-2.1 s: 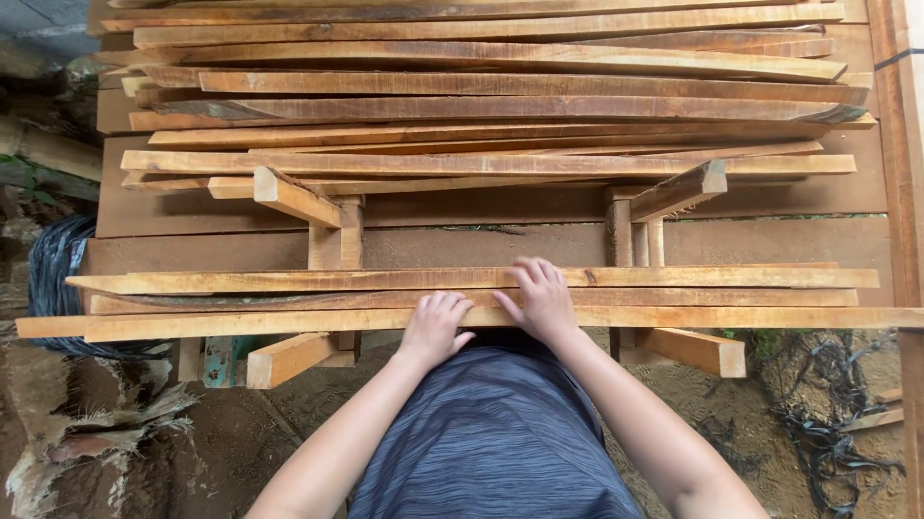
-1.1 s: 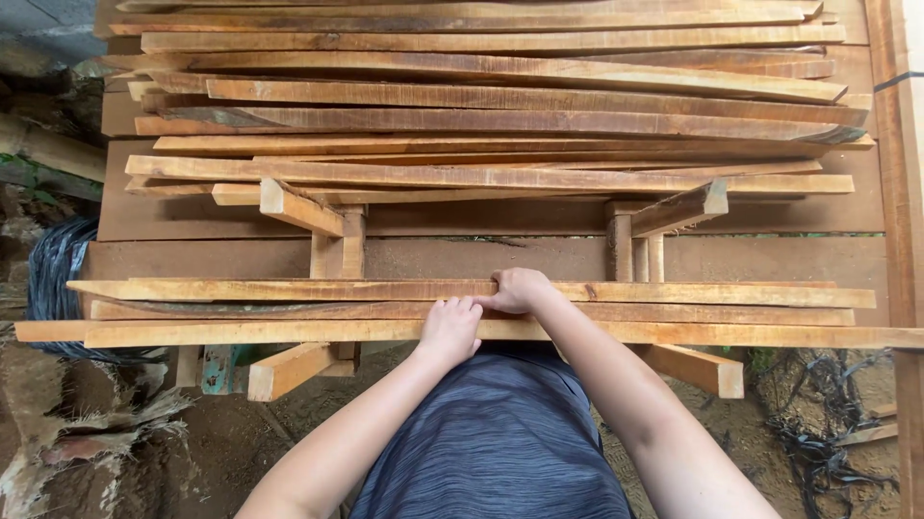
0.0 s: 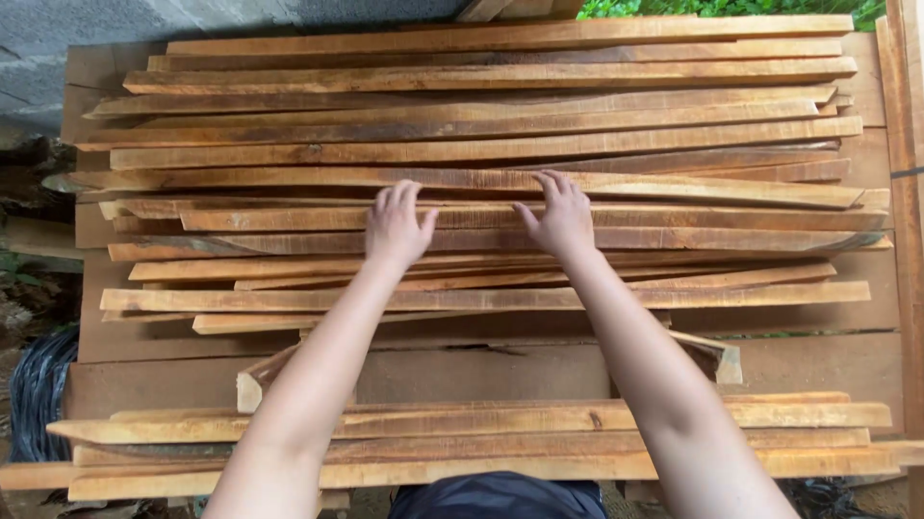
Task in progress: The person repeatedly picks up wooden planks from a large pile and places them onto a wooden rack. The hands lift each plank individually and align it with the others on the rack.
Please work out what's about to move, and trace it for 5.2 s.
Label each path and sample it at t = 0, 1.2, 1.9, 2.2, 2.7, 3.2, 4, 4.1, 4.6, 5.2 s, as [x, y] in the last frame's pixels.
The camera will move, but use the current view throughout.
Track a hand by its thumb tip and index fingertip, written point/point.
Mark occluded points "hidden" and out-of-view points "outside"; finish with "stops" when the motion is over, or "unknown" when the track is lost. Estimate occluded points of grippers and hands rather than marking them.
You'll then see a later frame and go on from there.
long wooden plank with pointed ends: [474, 179] [505, 338] [492, 425] [493, 436] [498, 435] [490, 445] [493, 438] [492, 438] [481, 380] [480, 366]
left hand: [430, 212]/[418, 187] [404, 356]/[408, 318] [425, 438]/[423, 416] [435, 452]/[430, 427] [443, 450]/[434, 421] [446, 456]/[435, 424] [456, 444]/[445, 425] [456, 446]/[448, 427] [451, 376]/[444, 366] [462, 295]/[454, 297]
right hand: [518, 206]/[534, 174] [607, 364]/[633, 336] [556, 438]/[576, 420] [553, 442]/[572, 427] [549, 445]/[561, 421] [542, 452]/[555, 425] [529, 439]/[554, 426] [530, 436]/[556, 424] [520, 374]/[544, 362] [507, 266]/[512, 269]

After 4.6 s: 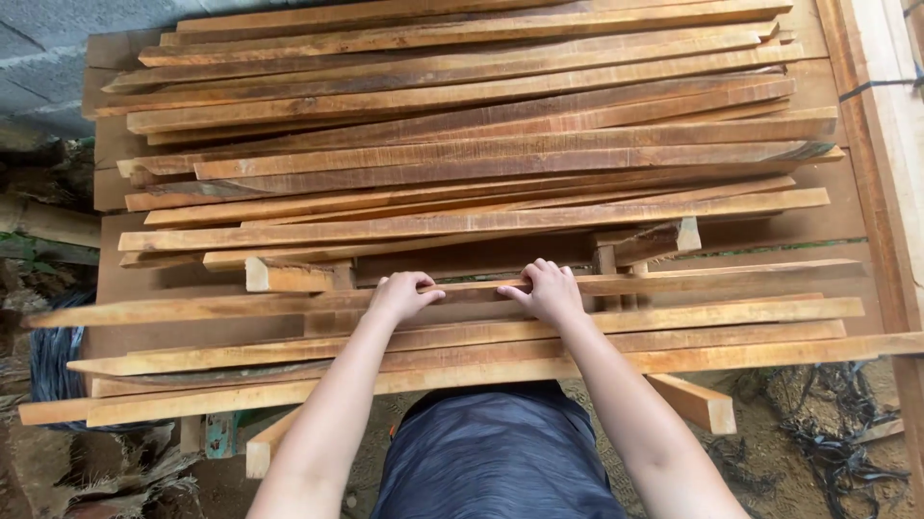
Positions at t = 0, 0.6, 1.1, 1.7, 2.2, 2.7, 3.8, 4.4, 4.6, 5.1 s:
wooden plank with dark stain in the middle: [433, 79] [433, 79] [433, 79] [435, 93] [451, 117] [465, 143] [475, 335] [475, 343] [479, 345] [473, 340]
left hand: [437, 295]/[431, 290] [442, 215]/[436, 221] [388, 127]/[355, 83] [379, 123]/[360, 111] [364, 147]/[360, 130] [354, 192]/[346, 158] [412, 344]/[408, 333] [441, 379]/[424, 330] [467, 363]/[438, 315] [463, 365]/[437, 312]
right hand: [503, 292]/[527, 282] [483, 183]/[488, 186] [496, 112]/[513, 64] [503, 112]/[522, 89] [537, 130]/[542, 101] [594, 160]/[593, 117] [554, 338]/[555, 316] [521, 340]/[524, 327] [493, 343]/[496, 328] [481, 351]/[493, 328]

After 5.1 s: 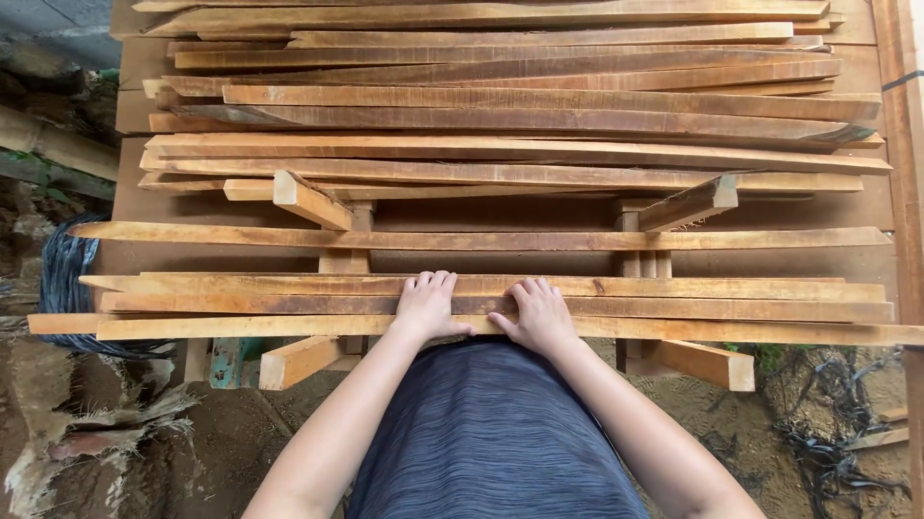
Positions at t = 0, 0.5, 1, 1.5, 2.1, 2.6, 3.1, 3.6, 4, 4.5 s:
long wooden plank with pointed ends: [484, 241] [484, 241] [484, 241] [484, 241] [484, 241] [484, 241] [484, 241] [484, 241] [495, 240] [486, 271]
left hand: [476, 331]/[453, 277] [464, 332]/[451, 277] [464, 330]/[451, 277] [462, 330]/[447, 277] [465, 330]/[449, 276] [468, 328]/[452, 275] [464, 339]/[466, 293] [482, 320]/[461, 295] [457, 258]/[458, 237] [445, 287]/[445, 267]
right hand: [496, 317]/[509, 296] [493, 324]/[504, 304] [485, 319]/[488, 295] [490, 320]/[496, 296] [483, 313]/[490, 288] [478, 309]/[476, 295] [476, 286]/[509, 283] [486, 275]/[500, 271] [529, 257]/[530, 234] [520, 286]/[523, 264]

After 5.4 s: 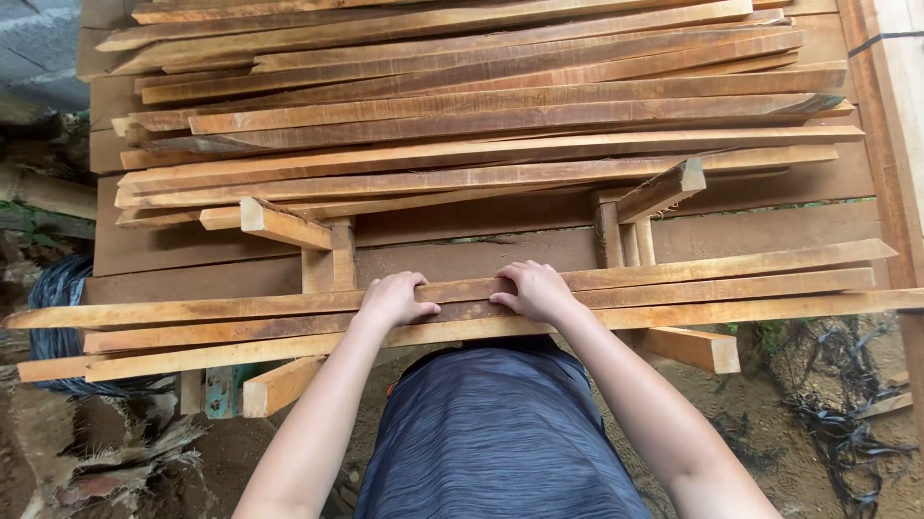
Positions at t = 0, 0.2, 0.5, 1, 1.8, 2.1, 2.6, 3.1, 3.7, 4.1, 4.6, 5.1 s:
left hand: [434, 310]/[424, 290] [434, 311]/[421, 290] [431, 311]/[426, 282] [433, 308]/[424, 280] [441, 317]/[426, 296] [444, 325]/[425, 302] [452, 341]/[427, 293] [444, 346]/[434, 277] [446, 349]/[439, 279] [446, 346]/[438, 278] [444, 346]/[439, 279] [457, 349]/[438, 284]
right hand: [497, 299]/[500, 280] [495, 300]/[501, 278] [484, 299]/[496, 276] [485, 293]/[487, 266] [479, 300]/[486, 276] [482, 296]/[487, 272] [469, 299]/[473, 278] [449, 299]/[470, 285] [439, 313]/[476, 294] [436, 304]/[473, 292] [431, 308]/[469, 294] [522, 295]/[517, 301]

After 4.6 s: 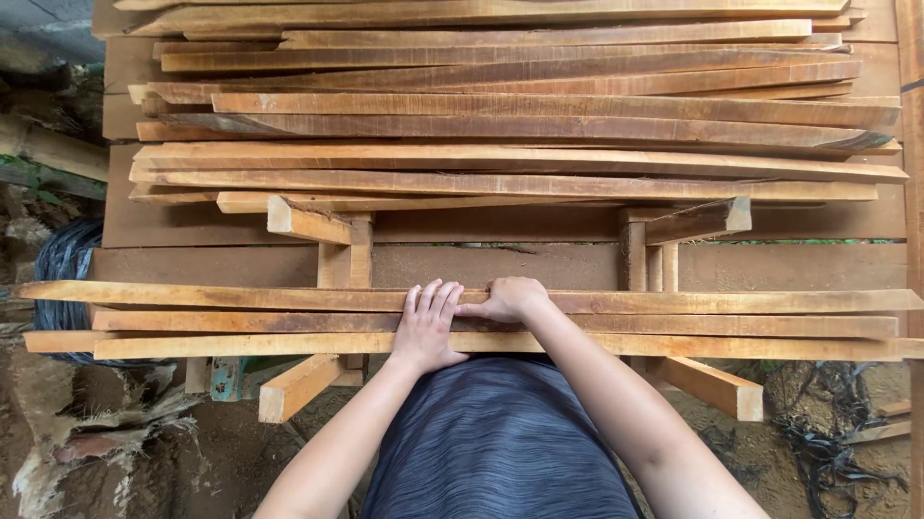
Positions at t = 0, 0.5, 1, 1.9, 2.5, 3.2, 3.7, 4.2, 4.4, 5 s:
long wooden plank with pointed ends: [471, 300] [475, 301] [471, 301] [462, 246] stops
wooden plank with dark stain in the middle: [491, 323] [491, 323] [489, 323] [480, 264] stops
long pale yellow wooden plank: [508, 343] [508, 343] [508, 343] [499, 286] [496, 281] stops
left hand: [459, 352]/[460, 286] [473, 358]/[459, 291] [412, 343]/[423, 355] [381, 251]/[398, 260] [462, 319]/[455, 315] [478, 300]/[461, 235] [578, 295]/[548, 239] [618, 301]/[579, 248] [618, 301]/[578, 248] [619, 293]/[577, 242]
right hand: [453, 319]/[489, 303] [546, 312]/[540, 318] [617, 323]/[589, 320] [606, 255]/[582, 257] [589, 252]/[580, 283] [574, 284]/[585, 294] [754, 262]/[765, 244] [722, 330]/[756, 285] [719, 329]/[755, 287] [749, 309]/[763, 286]

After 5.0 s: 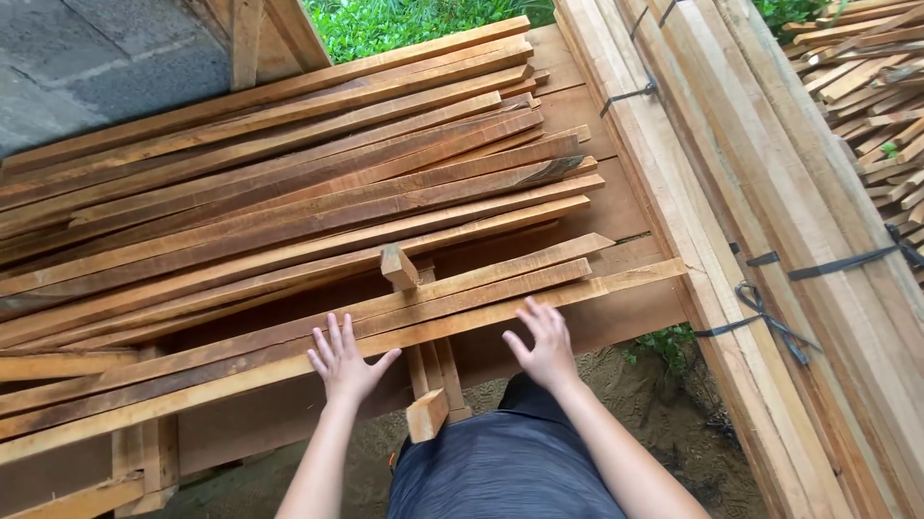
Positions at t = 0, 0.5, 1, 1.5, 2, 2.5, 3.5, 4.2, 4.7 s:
long wooden plank with pointed ends: [245, 343] [245, 343] [245, 343] [245, 343] [245, 343] [307, 294] [265, 312] [258, 298] [258, 298]
long pale yellow wooden plank: [296, 366] [296, 366] [296, 366] [261, 372] [287, 360] stops
left hand: [397, 352]/[347, 315] [502, 314]/[474, 285] [523, 321]/[508, 261] [532, 316]/[504, 257] [533, 312]/[506, 257] [530, 301]/[499, 254] [518, 296]/[498, 254] stops
right hand: [504, 337]/[517, 312] [618, 274]/[623, 261] [667, 265]/[682, 260] [615, 262]/[626, 260] [603, 252]/[601, 265] [599, 246]/[602, 236] [573, 245]/[579, 246] [560, 237]/[557, 253] [567, 228]/[559, 261]

